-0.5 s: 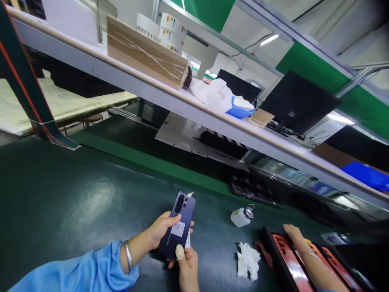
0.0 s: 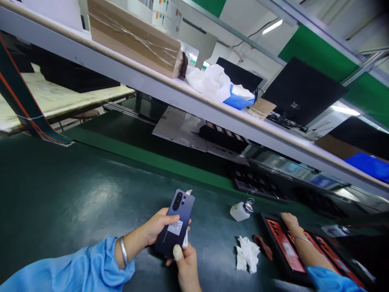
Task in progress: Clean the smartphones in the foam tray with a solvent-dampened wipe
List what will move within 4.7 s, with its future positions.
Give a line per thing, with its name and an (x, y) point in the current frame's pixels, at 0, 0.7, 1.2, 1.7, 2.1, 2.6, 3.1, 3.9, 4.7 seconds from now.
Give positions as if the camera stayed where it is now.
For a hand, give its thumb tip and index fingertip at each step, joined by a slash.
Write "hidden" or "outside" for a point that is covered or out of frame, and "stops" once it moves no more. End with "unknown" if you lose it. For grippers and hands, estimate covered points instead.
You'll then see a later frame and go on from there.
dark blue smartphone: (175, 223) (178, 236) (178, 229) (179, 230) (179, 232) (179, 234) (179, 235) (178, 228) (177, 226)
left hand: (181, 218)/(185, 217) (185, 232)/(189, 231) (183, 223)/(186, 223) (184, 225)/(187, 224) (185, 228)/(187, 228) (186, 232)/(187, 232) (186, 233)/(187, 230) (184, 222)/(186, 222) (184, 220)/(185, 219)
right hand: (174, 248)/(168, 246) (201, 207)/(204, 200) (210, 245)/(215, 236) (212, 239)/(217, 230) (206, 215)/(211, 206) (200, 210)/(205, 201) (200, 210)/(204, 198) (198, 224)/(199, 218) (196, 224)/(196, 218)

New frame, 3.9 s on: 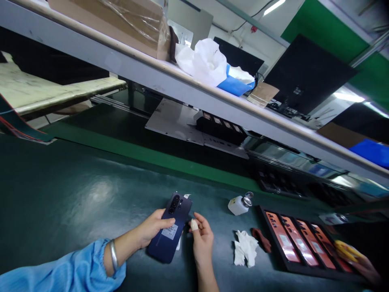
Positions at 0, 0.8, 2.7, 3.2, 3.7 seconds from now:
right hand: (193, 221)/(194, 214) (191, 222)/(192, 214) outside outside outside

